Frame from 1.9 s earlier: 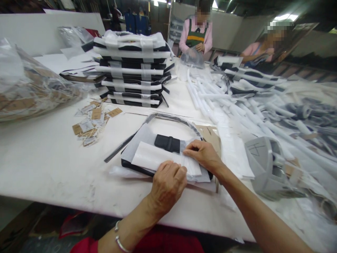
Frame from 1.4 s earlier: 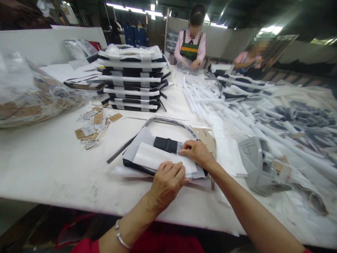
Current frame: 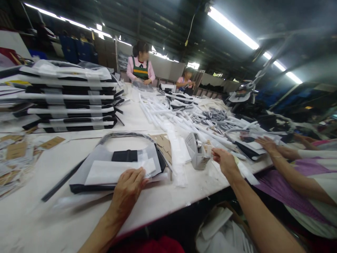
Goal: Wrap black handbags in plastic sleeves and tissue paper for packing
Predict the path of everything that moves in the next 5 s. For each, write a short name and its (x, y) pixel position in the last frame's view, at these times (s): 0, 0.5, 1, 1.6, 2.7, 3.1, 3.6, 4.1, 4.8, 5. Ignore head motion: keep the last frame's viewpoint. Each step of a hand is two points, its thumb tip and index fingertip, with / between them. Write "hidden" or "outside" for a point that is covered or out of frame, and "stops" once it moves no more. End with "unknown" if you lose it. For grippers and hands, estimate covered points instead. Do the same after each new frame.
black handbag in white wrapping: (120, 165) (123, 165) (122, 165) (122, 165) (122, 166) (123, 166) (122, 169) (125, 168) stops
thin white foam strip: (143, 161) (143, 161) (141, 165) (140, 161) hidden hidden (148, 167) stops
piece of clear tape: (209, 150) (203, 164) (141, 156) (140, 146) hidden hidden hidden hidden hidden hidden
left hand: (146, 179)/(146, 172) (146, 178)/(146, 172) (146, 178)/(145, 171) (147, 178)/(145, 170) (119, 193)/(123, 183) (83, 197)/(79, 178) (93, 211)/(85, 185) (88, 208)/(88, 200) (86, 207)/(91, 191) (90, 205)/(105, 186)
right hand: (210, 150)/(211, 153) (199, 165)/(203, 170) (145, 159)/(145, 158) (142, 154)/(139, 147) (130, 184)/(125, 171) (111, 188)/(109, 172) (119, 192)/(105, 182) (113, 186)/(108, 174) (113, 197)/(104, 187) (114, 193)/(105, 186)

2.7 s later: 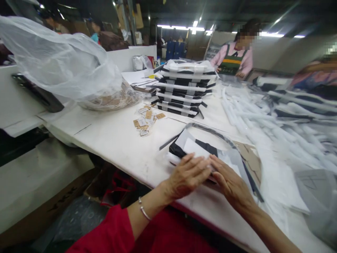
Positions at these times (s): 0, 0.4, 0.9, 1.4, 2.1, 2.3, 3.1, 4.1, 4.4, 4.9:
black handbag in white wrapping: (208, 155) (209, 155) (208, 158) (210, 158) (209, 160) (209, 160) (210, 161) (213, 161) (215, 157) (213, 154)
left hand: (204, 176)/(209, 170) (176, 159)/(178, 145) (180, 173)/(182, 153) (178, 169)/(181, 164) (177, 167)/(183, 159) (180, 168)/(192, 162) (182, 172)/(189, 163) (178, 171)/(191, 161) (186, 161)/(194, 154) (184, 159)/(196, 155)
right hand: (211, 175)/(207, 160) (195, 166)/(196, 153) (199, 174)/(192, 159) (198, 166)/(196, 154) (193, 174)/(189, 162) (195, 171)/(189, 161) (190, 178)/(190, 161) (192, 170)/(190, 157) (193, 167)/(193, 156) (196, 161)/(193, 153)

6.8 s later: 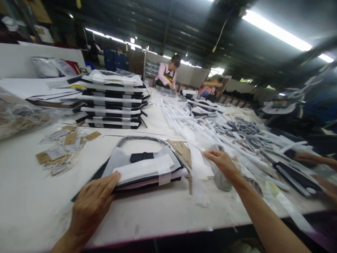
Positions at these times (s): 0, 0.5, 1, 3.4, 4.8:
black handbag in white wrapping: (141, 166) (138, 168) (138, 167) (142, 154) (144, 168)
thin white foam strip: (199, 163) (120, 219) (142, 197) (106, 198) hidden
left hand: (112, 188)/(121, 174) (110, 190)/(119, 178) (110, 188)/(119, 177) (95, 185)/(102, 169) (119, 193)/(129, 179)
right hand: (205, 153)/(204, 157) (116, 249)/(116, 232) (183, 155)/(177, 146) (123, 186)/(126, 181) unknown

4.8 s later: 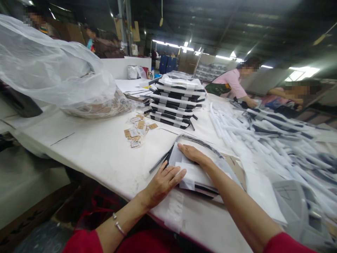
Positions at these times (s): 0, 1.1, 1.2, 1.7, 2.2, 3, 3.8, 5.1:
black handbag in white wrapping: (200, 169) (203, 175) stops
thin white foam strip: hidden (178, 205) (178, 205) (179, 211) (179, 211) (178, 212) (170, 213) (183, 171)
left hand: (175, 181)/(185, 172) (174, 179)/(182, 169) (173, 179)/(183, 172) (173, 178)/(183, 176) (177, 181)/(182, 177) (181, 184)/(184, 183) (180, 183)/(184, 179) (182, 177)/(181, 181)

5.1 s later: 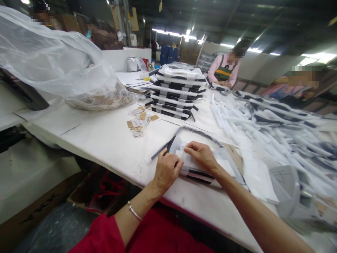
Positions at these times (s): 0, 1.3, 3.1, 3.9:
left hand: (182, 161)/(180, 165) (188, 170)/(193, 164) (185, 170)/(191, 163) (185, 172)/(190, 163)

